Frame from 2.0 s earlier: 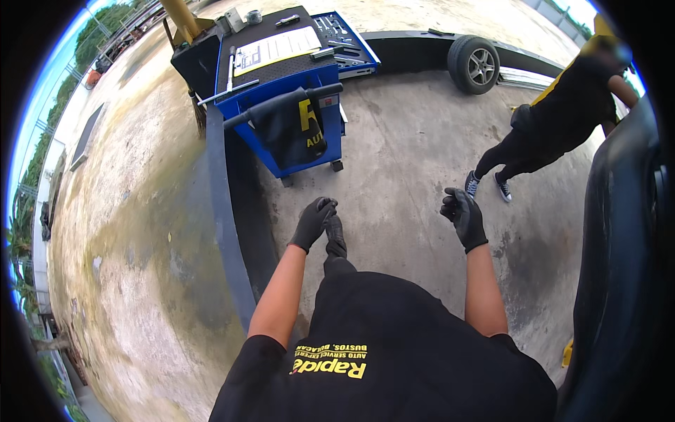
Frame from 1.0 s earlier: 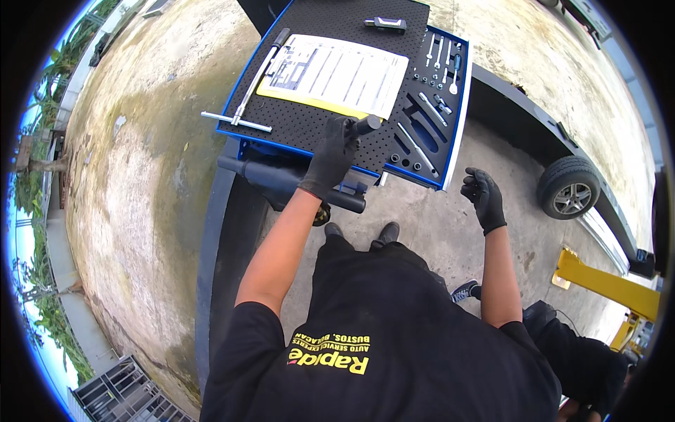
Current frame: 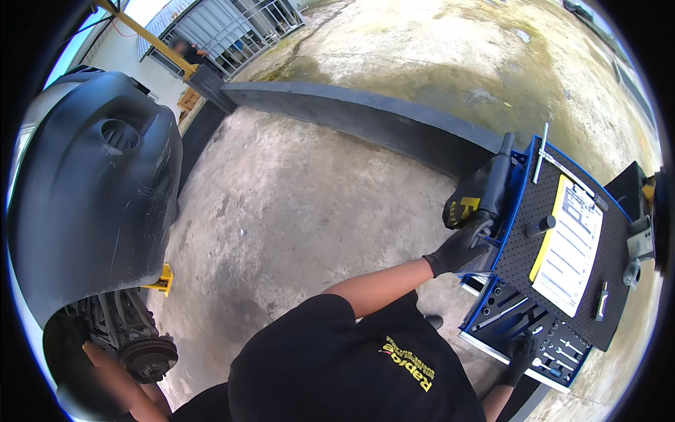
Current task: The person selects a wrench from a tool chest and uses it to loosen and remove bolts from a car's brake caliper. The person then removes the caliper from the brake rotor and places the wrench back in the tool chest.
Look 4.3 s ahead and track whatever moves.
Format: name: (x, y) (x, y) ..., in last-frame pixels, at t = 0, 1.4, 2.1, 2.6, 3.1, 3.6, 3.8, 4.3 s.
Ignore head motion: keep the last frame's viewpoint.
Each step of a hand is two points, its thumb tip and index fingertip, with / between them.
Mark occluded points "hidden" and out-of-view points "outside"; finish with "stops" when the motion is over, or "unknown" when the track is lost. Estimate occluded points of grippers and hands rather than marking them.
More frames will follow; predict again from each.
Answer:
blue drawer of sockets and ratchets: (524, 332) (531, 340) (532, 330) (537, 318) (545, 302) stops
blue drawer of wrenches: hidden hidden hidden hidden (540, 316) (539, 313) (541, 312) (533, 333)
left hand: (486, 247)/(488, 219) (473, 335)/(472, 338) (473, 326)/(474, 333) (493, 299)/(492, 304) (503, 267)/(500, 266) (507, 267)/(502, 263) (509, 267)/(505, 267) (469, 314)/(473, 318)
right hand: (527, 337)/(526, 330) (522, 359)/(512, 359) (526, 363)/(515, 365) (529, 353)/(523, 350) (530, 366)/(524, 362) (529, 363)/(525, 359) (530, 366)/(526, 362) (539, 367)/(533, 362)

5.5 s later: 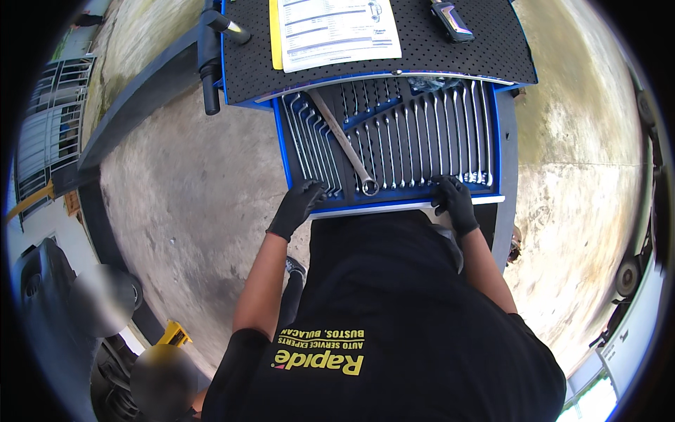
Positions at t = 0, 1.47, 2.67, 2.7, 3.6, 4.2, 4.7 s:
blue drawer of wrenches: (390, 142) (371, 152) (380, 136) stops
left hand: (320, 185)/(327, 185) (319, 176)/(321, 174) (323, 198)/(323, 195) (324, 198)/(323, 195) (322, 202)/(319, 197) (319, 132)/(314, 131) (316, 122)/(309, 121)
right hand: (442, 179)/(434, 179) (392, 144)/(391, 148) (395, 146)/(391, 153) stops

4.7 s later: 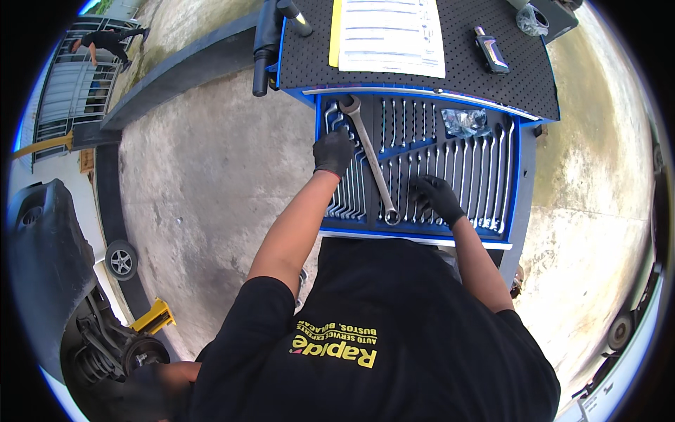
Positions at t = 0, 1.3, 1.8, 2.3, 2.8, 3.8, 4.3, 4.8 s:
blue drawer of wrenches: (413, 169) (413, 169) (413, 168) (414, 126) (421, 106) hidden hidden hidden
offset ring wrench: (344, 177) (335, 180) (286, 199) (276, 201) (264, 208) (168, 106) (124, 108) (98, 122)
left hand: (351, 141)/(344, 138) (327, 157)/(327, 153) (301, 171)/(312, 179) (291, 174)/(301, 174) (281, 189)/(287, 187) (195, 109)/(200, 112) (150, 114)/(154, 111) (115, 117)/(116, 117)
right hand: (418, 181)/(412, 186) (418, 182)/(412, 188) (423, 175)/(421, 171) (399, 176)/(395, 177) (409, 120)/(410, 126) (215, 77)/(216, 77) (139, 95)/(141, 94) (115, 113)/(118, 115)

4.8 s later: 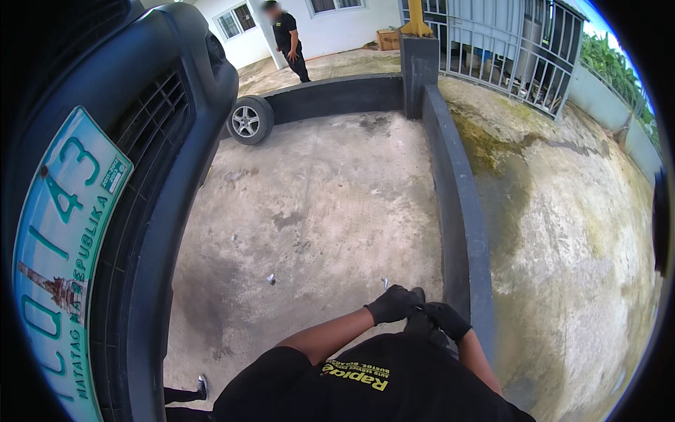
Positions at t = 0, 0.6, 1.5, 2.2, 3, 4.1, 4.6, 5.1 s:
offset ring wrench: (411, 306) (369, 181) (291, 110) (219, 130) (152, 176) (136, 180) (133, 179) (131, 183)
left hand: (414, 310)/(416, 308) (353, 188)/(356, 187) (280, 112)/(284, 113) (209, 134)/(211, 136) (152, 181)/(148, 186) (146, 182)/(140, 178) (142, 179)/(142, 177) (140, 179)/(144, 176)
right hand: (423, 311)/(419, 310) (384, 171)/(385, 175) (300, 105)/(302, 109) (227, 124)/(228, 128) (151, 171)/(151, 174) (130, 179)/(130, 181) (128, 177)/(128, 180) (120, 188)/(119, 193)

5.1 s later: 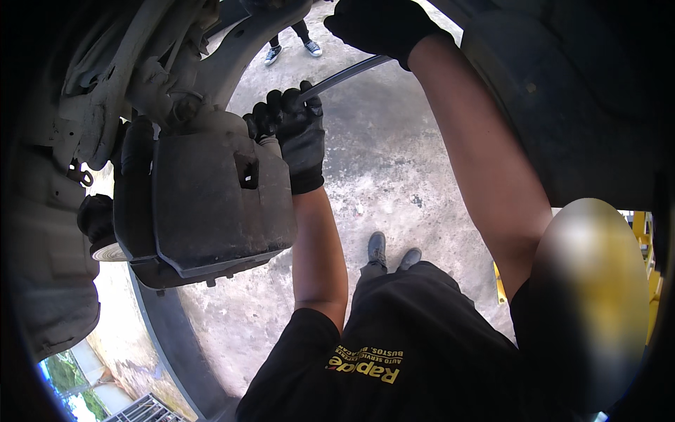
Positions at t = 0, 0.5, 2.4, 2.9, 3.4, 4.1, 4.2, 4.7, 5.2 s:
offset ring wrench: (346, 74) (336, 82) (288, 124) (352, 90) (359, 80) (336, 100) (337, 100) (338, 102) (335, 106)
left hand: (246, 117)/(264, 133) (252, 115)/(265, 118) (273, 141)/(290, 135) (262, 119)/(272, 129) (263, 116)/(272, 135) (257, 125)/(271, 130) (256, 124)/(271, 131) (254, 122)/(269, 140) (253, 122)/(271, 141)
right hand: (336, 21)/(359, 21) (347, 25)/(368, 30) (315, 98)/(304, 90) outside unknown

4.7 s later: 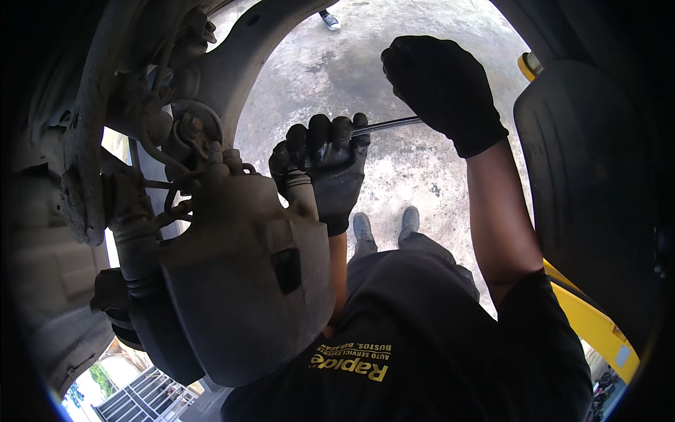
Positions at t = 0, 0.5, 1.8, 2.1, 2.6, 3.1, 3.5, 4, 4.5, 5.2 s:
offset ring wrench: (380, 127) (375, 128) (315, 143) (305, 153) (365, 160) (337, 119) (356, 113) (376, 115) (360, 172) (428, 167)
left hand: (276, 146)/(295, 167) (275, 147)/(297, 168) (287, 152)/(307, 121) (302, 140)/(313, 125) (282, 140)/(305, 149) (285, 133)/(297, 127) (279, 142)/(291, 167) (283, 151)/(299, 161) (271, 155)/(318, 169) (295, 164)/(293, 174)
right hand: (390, 62)/(403, 68) (389, 77)/(399, 78) (364, 117)/(369, 112) (341, 108)/(353, 100) (383, 172)/(389, 170) (399, 117)/(409, 105) (378, 88)/(375, 70) (391, 33)/(395, 29) (371, 157)/(372, 176) (427, 176)/(421, 188)

